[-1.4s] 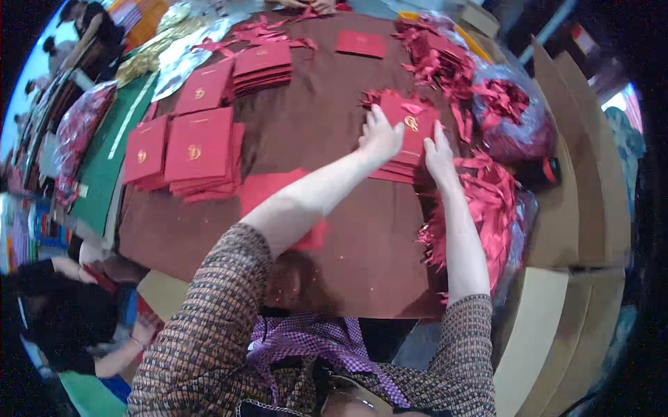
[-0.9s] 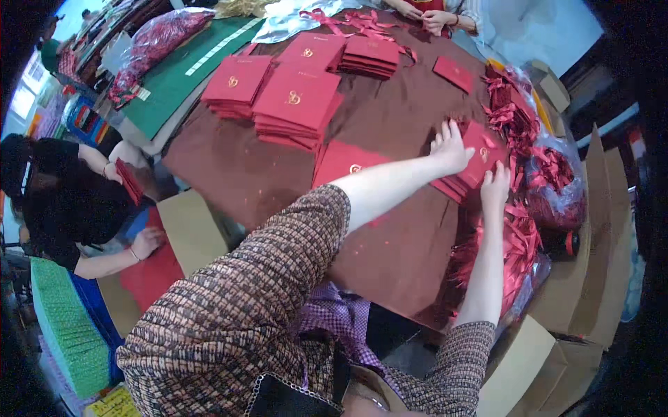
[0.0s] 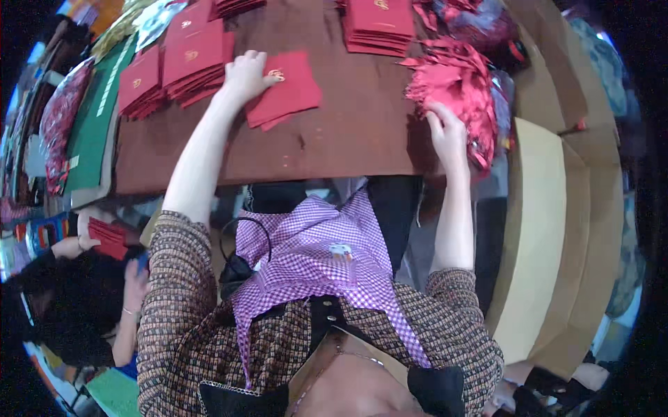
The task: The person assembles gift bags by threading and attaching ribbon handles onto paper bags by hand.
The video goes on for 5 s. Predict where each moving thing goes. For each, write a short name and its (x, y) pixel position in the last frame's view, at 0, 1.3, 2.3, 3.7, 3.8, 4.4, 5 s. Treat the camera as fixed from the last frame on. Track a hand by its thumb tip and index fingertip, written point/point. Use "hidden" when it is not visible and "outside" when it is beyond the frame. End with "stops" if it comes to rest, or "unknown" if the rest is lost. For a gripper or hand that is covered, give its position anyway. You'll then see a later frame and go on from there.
red paper gift bag with gold logo: (280, 83) (335, 150) (334, 166) (331, 168) (331, 168) (324, 172) (347, 174)
red satin ribbon handle: hidden (395, 88) (391, 102) (389, 117) (388, 118) (381, 113) (388, 104)
left hand: (275, 78)/(259, 59) (315, 138)/(316, 124) (320, 142)/(321, 125) (321, 142)/(322, 125) (320, 143)/(320, 125) (324, 143)/(325, 125) (329, 139)/(341, 131)
right hand: (430, 111)/(429, 104) (364, 102)/(361, 95) (342, 133)/(341, 130) (337, 129)/(342, 126) (337, 130)/(342, 125) (331, 128)/(334, 126) (346, 131)/(346, 120)

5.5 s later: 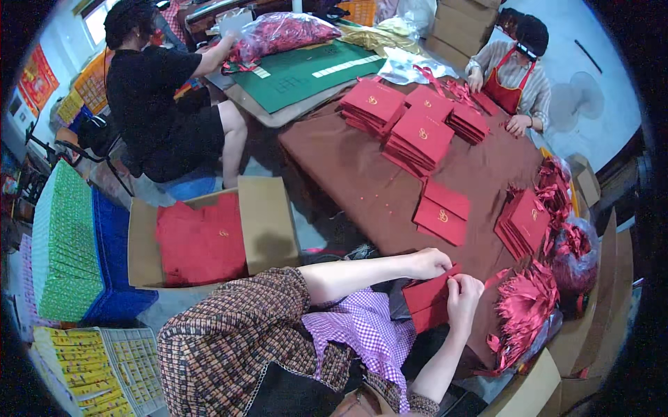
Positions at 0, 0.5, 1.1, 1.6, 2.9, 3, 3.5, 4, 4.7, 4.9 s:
red paper gift bag with gold logo: (431, 299) (430, 307) (423, 302) (423, 296) (439, 283) (433, 282) (437, 285) (439, 285) stops
red satin ribbon handle: (493, 279) (499, 276) (448, 291) (442, 267) (459, 271) (462, 266) (453, 263) (456, 266) stops
left hand: (442, 270)/(447, 270) (443, 281)/(446, 280) (435, 272)/(436, 272) (426, 231)/(427, 234) (424, 261)/(423, 257) (425, 259)/(424, 255) (420, 266)/(428, 259) (422, 266)/(429, 259) stops
right hand: (452, 281)/(454, 281) (456, 281)/(458, 272) (449, 278)/(452, 276) (454, 282)/(454, 279) (491, 283)/(497, 270) (462, 279)/(464, 271) (435, 275)/(438, 271) (434, 273)/(437, 271) (433, 274)/(436, 275) (434, 276)/(436, 277)

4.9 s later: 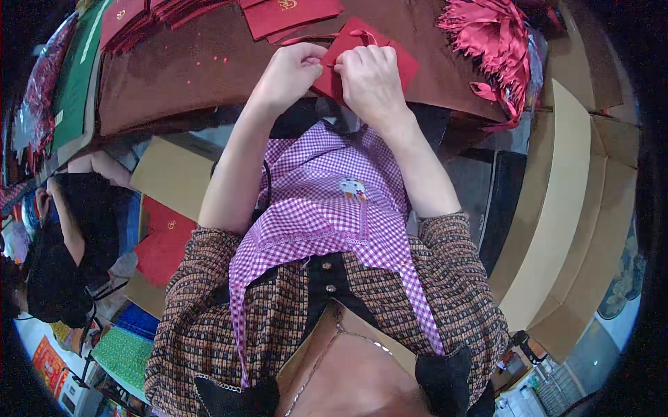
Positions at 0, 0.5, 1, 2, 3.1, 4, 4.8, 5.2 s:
red paper gift bag with gold logo: (361, 65) (368, 56) (367, 61) (370, 63) (377, 48) (360, 64) (367, 67) (371, 67)
red satin ribbon handle: (360, 32) (358, 33) (353, 35) (360, 35) (339, 33) (358, 35) (363, 40) (363, 45)
left hand: (323, 66)/(326, 52) (324, 66)/(324, 52) (321, 80)/(321, 58) (321, 77)/(327, 55) (356, 63)/(350, 62) (328, 74)/(333, 57) (329, 77)/(336, 62) (332, 76)/(333, 64)
right hand: (341, 67)/(345, 66) (340, 72)/(347, 71) (345, 67)/(350, 69) (345, 73)/(351, 74) (359, 63)/(365, 62) (362, 71)/(364, 66) (344, 77)/(351, 74) (344, 83)/(348, 82)

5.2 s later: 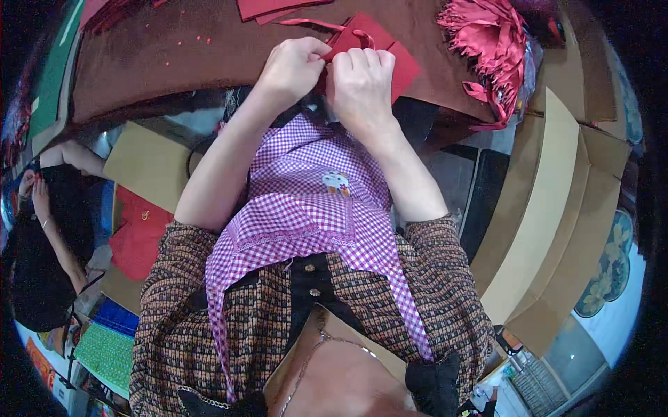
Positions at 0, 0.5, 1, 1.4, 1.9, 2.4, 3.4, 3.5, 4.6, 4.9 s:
red satin ribbon handle: (360, 33) (363, 35) (363, 34) (361, 33) (366, 28) (382, 32) (376, 28) (376, 28) (376, 30) (368, 29)
left hand: (322, 63)/(325, 51) (320, 69)/(328, 46) (317, 72)/(318, 49) (319, 64)/(319, 51) (330, 55)/(332, 48) (330, 54)/(337, 45) (321, 48)/(325, 34) (322, 48)/(325, 34) (331, 43)/(335, 33) (320, 49)/(321, 34)
right hand: (336, 71)/(340, 70) (341, 62)/(345, 66) (340, 63)/(349, 68) (334, 66)/(342, 68) (346, 63)/(352, 66) (370, 59)/(375, 61) (350, 50)/(356, 53) (349, 50)/(356, 53) (345, 52)/(352, 53) (339, 51)/(348, 55)

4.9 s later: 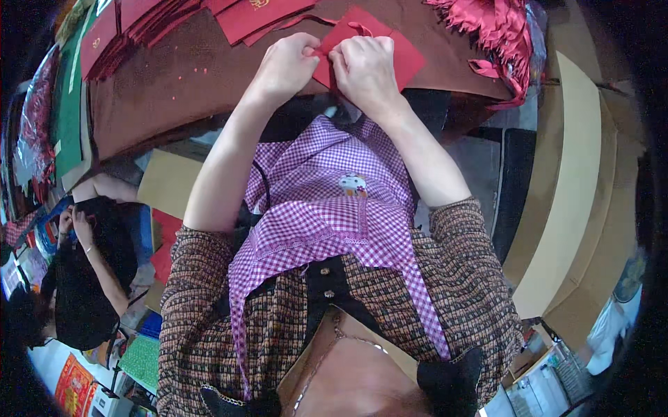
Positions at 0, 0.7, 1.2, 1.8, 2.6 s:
red paper gift bag with gold logo: (367, 52) (357, 79) (361, 91) (361, 102) (369, 84)
red satin ribbon handle: (357, 26) (317, 17) (344, 65) (346, 70) (341, 36)
left hand: (315, 56)/(313, 41) (322, 51)/(324, 45) (324, 64)/(331, 58) (327, 75)/(330, 72) (331, 72)/(342, 69)
right hand: (333, 54)/(343, 57) (349, 40)/(340, 34) (354, 59)/(350, 55) (353, 66)/(350, 61) (348, 78)/(355, 75)

